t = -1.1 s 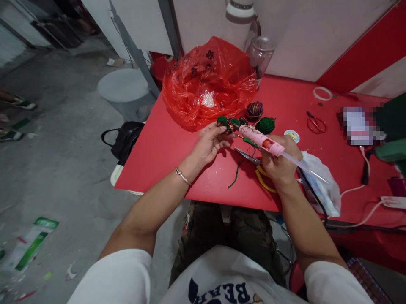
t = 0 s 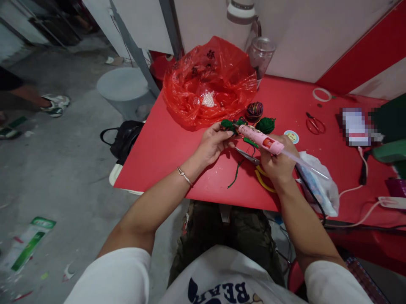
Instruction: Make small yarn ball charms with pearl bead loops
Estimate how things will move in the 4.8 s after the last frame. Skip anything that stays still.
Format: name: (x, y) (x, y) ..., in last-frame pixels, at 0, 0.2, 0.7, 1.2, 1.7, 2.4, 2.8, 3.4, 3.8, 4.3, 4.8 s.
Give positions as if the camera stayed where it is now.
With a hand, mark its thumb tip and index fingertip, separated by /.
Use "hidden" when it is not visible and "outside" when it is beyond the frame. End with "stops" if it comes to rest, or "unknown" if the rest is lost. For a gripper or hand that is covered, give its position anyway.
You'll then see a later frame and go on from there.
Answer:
pink hot glue gun: (261, 140) (261, 141) (259, 142) (261, 141) (262, 141) (263, 142) (264, 142) (273, 135) (300, 150) (360, 157) (335, 160)
left hand: (235, 133)/(231, 126) (231, 129)/(226, 124) (233, 130)/(227, 124) (236, 133)/(227, 125) (236, 133)/(226, 126) (233, 131)/(223, 125) (234, 134)/(225, 127) (235, 131)/(223, 125) (231, 132)/(224, 124) (240, 139)/(231, 130) (236, 133)/(226, 126)

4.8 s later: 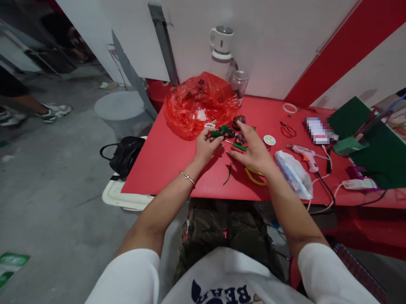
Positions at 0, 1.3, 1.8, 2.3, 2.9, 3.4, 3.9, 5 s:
yarn ball charm with pearl loop: (220, 132) (227, 133) (224, 138) (220, 145) (212, 159) (217, 207) (224, 189) (199, 216)
left hand: (225, 137)/(217, 133) (226, 142)/(223, 134) (221, 132)/(215, 134) (221, 151)/(217, 143) (210, 171)/(208, 167) (225, 236)/(219, 215) (226, 199)/(225, 201) (183, 202)/(189, 207)
right hand: (232, 151)/(235, 121) (226, 133)/(232, 122) (226, 134)/(226, 128) (218, 145)/(221, 130) (225, 149)/(228, 140) (225, 238)/(221, 206) (224, 202)/(221, 200) (218, 212)/(207, 209)

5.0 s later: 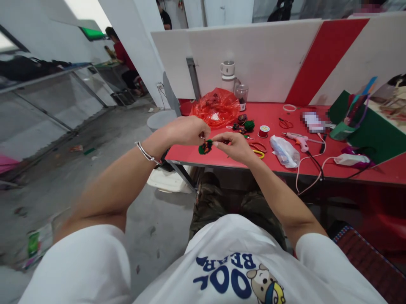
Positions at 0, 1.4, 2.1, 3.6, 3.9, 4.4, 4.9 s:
yarn ball charm with pearl loop: (206, 147) (205, 140) (210, 138) (194, 144) stops
left hand: (198, 141)/(201, 142) (199, 138)/(203, 136) (204, 136)/(206, 135) (192, 140)/(191, 140) (191, 139)/(192, 136) (182, 135)/(180, 143) (230, 127)/(231, 126)
right hand: (214, 143)/(210, 144) (227, 154)/(224, 153) (225, 155)/(224, 153) (200, 142)/(200, 141) (200, 141)/(200, 140) (202, 145)/(200, 143) (245, 125)/(243, 125)

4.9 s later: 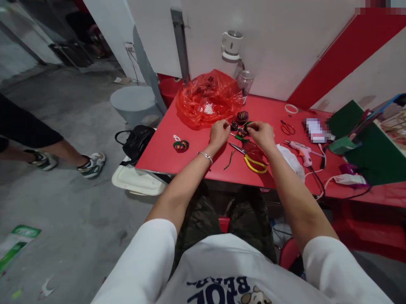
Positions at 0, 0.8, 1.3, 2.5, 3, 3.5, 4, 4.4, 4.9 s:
yarn ball charm with pearl loop: (233, 126) (229, 113) (218, 125) (198, 142) (199, 138) (193, 141) stops
yarn ball charm with pearl loop: (241, 133) (241, 133) (241, 133) (241, 133) (241, 133) (241, 133) (241, 134) (250, 128) (250, 135)
left hand: (230, 129)/(231, 127) (232, 113)/(227, 110) (216, 126)/(213, 125) (205, 163)/(208, 164) (206, 164)/(209, 165) (206, 164)/(208, 166) (205, 163)/(207, 166) (206, 158)/(208, 160) (254, 136)/(249, 133)
right hand: (248, 130)/(245, 127) (248, 125)/(247, 121) (222, 135)/(221, 128) (198, 132)/(190, 134) (196, 126)/(188, 127) (190, 143)/(189, 138) (242, 137)/(237, 131) (246, 135)/(243, 132) (252, 140)/(252, 132)

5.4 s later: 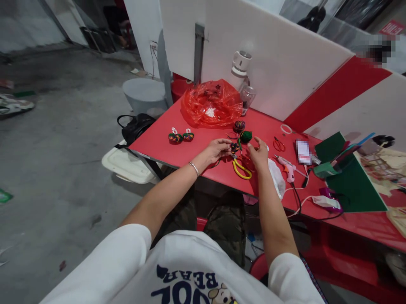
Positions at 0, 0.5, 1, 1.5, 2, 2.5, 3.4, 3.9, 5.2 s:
yarn ball charm with pearl loop: (234, 148) (220, 152) (206, 147) (156, 124) (157, 141) stops
yellow-handled pliers: (238, 166) (238, 166) (238, 166) (238, 166) (238, 166) (238, 166) (238, 166) (237, 162) (268, 127)
green yarn scrap: (217, 161) (217, 161) (217, 161) (217, 161) (217, 161) (219, 163) (222, 167) hidden hidden
left hand: (232, 147)/(230, 143) (218, 150)/(217, 147) (204, 153)/(203, 149) (129, 129)/(140, 127) (135, 124)/(150, 127) (191, 152)/(194, 155) (219, 165)/(220, 167) (180, 176)/(177, 180) (237, 139)/(239, 140)
right hand: (247, 143)/(251, 137) (220, 153)/(221, 146) (206, 149)/(208, 142) (156, 127)/(151, 123) (178, 149)/(177, 147) (211, 161)/(208, 158) (242, 166)/(239, 162) (243, 164)/(240, 159) (271, 125)/(270, 124)

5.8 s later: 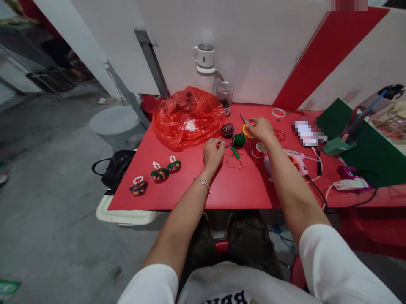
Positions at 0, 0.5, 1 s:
white plastic packet: (269, 165) (277, 170) (265, 168)
left hand: (222, 142)/(224, 144) (232, 152)/(233, 154) (228, 151)/(229, 153)
right hand: (246, 126)/(246, 122) (275, 181)/(279, 171) (264, 179)/(270, 170)

